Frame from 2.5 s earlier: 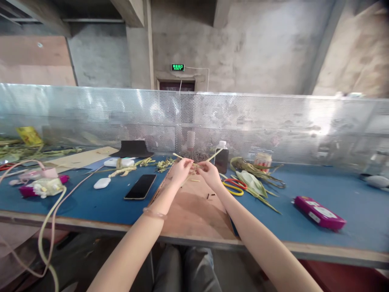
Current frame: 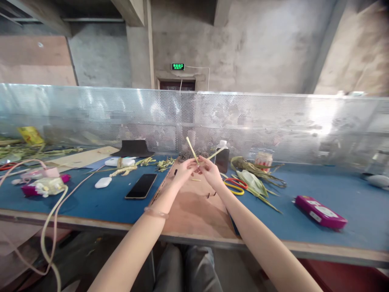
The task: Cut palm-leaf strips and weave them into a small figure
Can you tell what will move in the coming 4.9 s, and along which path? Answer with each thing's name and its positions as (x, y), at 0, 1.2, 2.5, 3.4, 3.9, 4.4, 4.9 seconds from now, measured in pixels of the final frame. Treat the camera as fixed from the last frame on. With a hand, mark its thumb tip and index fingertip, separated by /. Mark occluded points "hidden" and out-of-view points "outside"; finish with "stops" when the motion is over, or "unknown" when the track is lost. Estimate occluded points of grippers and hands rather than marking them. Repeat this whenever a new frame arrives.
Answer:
left hand: (199, 166)/(200, 159) (196, 168)/(197, 161) (199, 167)/(198, 170) (194, 163)/(195, 165) (194, 162)/(195, 164) (195, 163)/(195, 167) (194, 162)/(198, 163)
right hand: (200, 166)/(199, 156) (198, 173)/(198, 154) (202, 166)/(199, 169) (206, 160)/(204, 157) (194, 172)/(192, 165) (195, 174)/(194, 171) (194, 173)/(197, 173)

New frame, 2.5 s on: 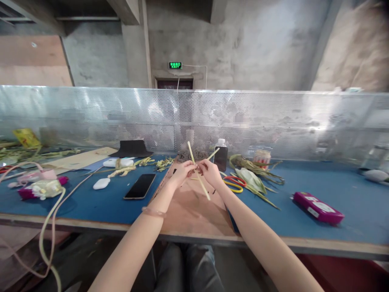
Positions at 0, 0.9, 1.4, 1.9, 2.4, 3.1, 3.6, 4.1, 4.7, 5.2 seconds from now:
left hand: (197, 166)/(197, 169) (192, 162)/(194, 164) (193, 161)/(194, 163) (193, 162)/(194, 166) (193, 161)/(196, 162) (194, 164)/(194, 159) (193, 169)/(197, 165) stops
right hand: (201, 165)/(198, 168) (204, 159)/(202, 156) (193, 171)/(191, 164) (193, 173)/(192, 170) (193, 172)/(195, 172) (200, 170)/(194, 169) (201, 171)/(194, 168) (197, 167)/(195, 168) (197, 166)/(196, 169) (204, 160)/(199, 164)

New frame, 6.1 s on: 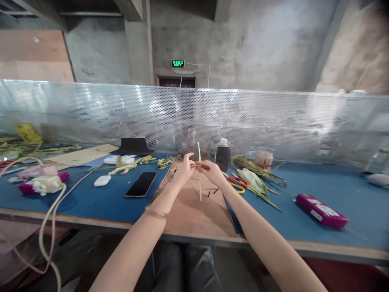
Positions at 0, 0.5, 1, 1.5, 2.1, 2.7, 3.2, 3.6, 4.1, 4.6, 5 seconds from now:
left hand: (193, 168)/(194, 154) (194, 165)/(195, 155) (194, 166)/(197, 160) (197, 165)/(199, 168) (203, 174)/(204, 168) (204, 176)/(206, 170) (202, 174)/(203, 175) (200, 170)/(199, 169) (199, 168)/(196, 165) (198, 168)/(195, 155) (199, 167)/(200, 162)
right hand: (197, 169)/(195, 164) (201, 165)/(200, 164) (202, 165)/(202, 164) (203, 164)/(203, 164) (202, 164)/(202, 162) (202, 164)/(203, 165) (203, 164)/(204, 164) (201, 164)/(202, 164) (200, 170)/(197, 163) stops

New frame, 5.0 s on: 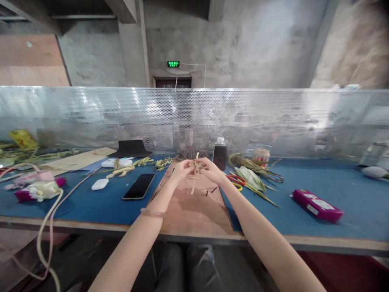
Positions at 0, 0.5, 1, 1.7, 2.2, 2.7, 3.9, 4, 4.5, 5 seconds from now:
right hand: (200, 170)/(194, 162) (198, 164)/(193, 163) (198, 165)/(196, 163) (199, 165)/(196, 162) (194, 171)/(191, 161) (195, 165)/(194, 165) (202, 161)/(201, 161) (203, 162)/(202, 159) (200, 163)/(197, 161) (199, 163)/(197, 161)

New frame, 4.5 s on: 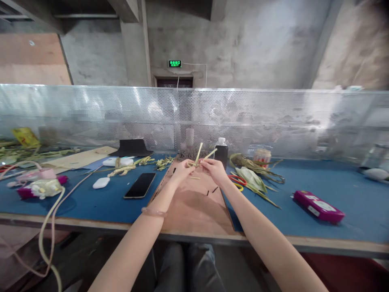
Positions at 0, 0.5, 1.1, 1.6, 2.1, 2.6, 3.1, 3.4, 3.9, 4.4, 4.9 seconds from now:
right hand: (201, 162)/(199, 161) (200, 163)/(198, 161) (203, 162)/(199, 156) (206, 164)/(198, 161) (203, 163)/(195, 161) (202, 165)/(193, 161) (200, 160)/(199, 169) (200, 163)/(202, 171) (200, 163)/(202, 173) (201, 160)/(199, 163) (200, 161)/(200, 162)

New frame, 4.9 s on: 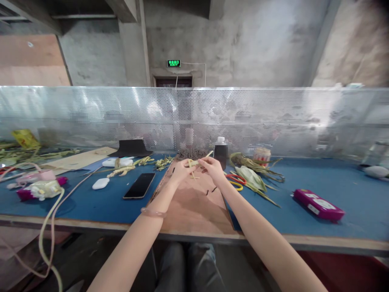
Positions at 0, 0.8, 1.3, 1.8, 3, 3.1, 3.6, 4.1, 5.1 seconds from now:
left hand: (199, 167)/(196, 167) (189, 156)/(193, 160) (179, 155)/(184, 162) (176, 155)/(178, 163) (180, 152)/(188, 159) (185, 155)/(191, 159) (191, 160)/(194, 159) (192, 160)/(193, 164) (193, 161)/(194, 162)
right hand: (199, 160)/(199, 162) (201, 159)/(198, 159) (202, 160)/(198, 151) (208, 160)/(203, 147) (211, 165)/(205, 145) (212, 165)/(205, 145) (210, 167)/(203, 150) (198, 162)/(196, 156) (201, 162)/(199, 151)

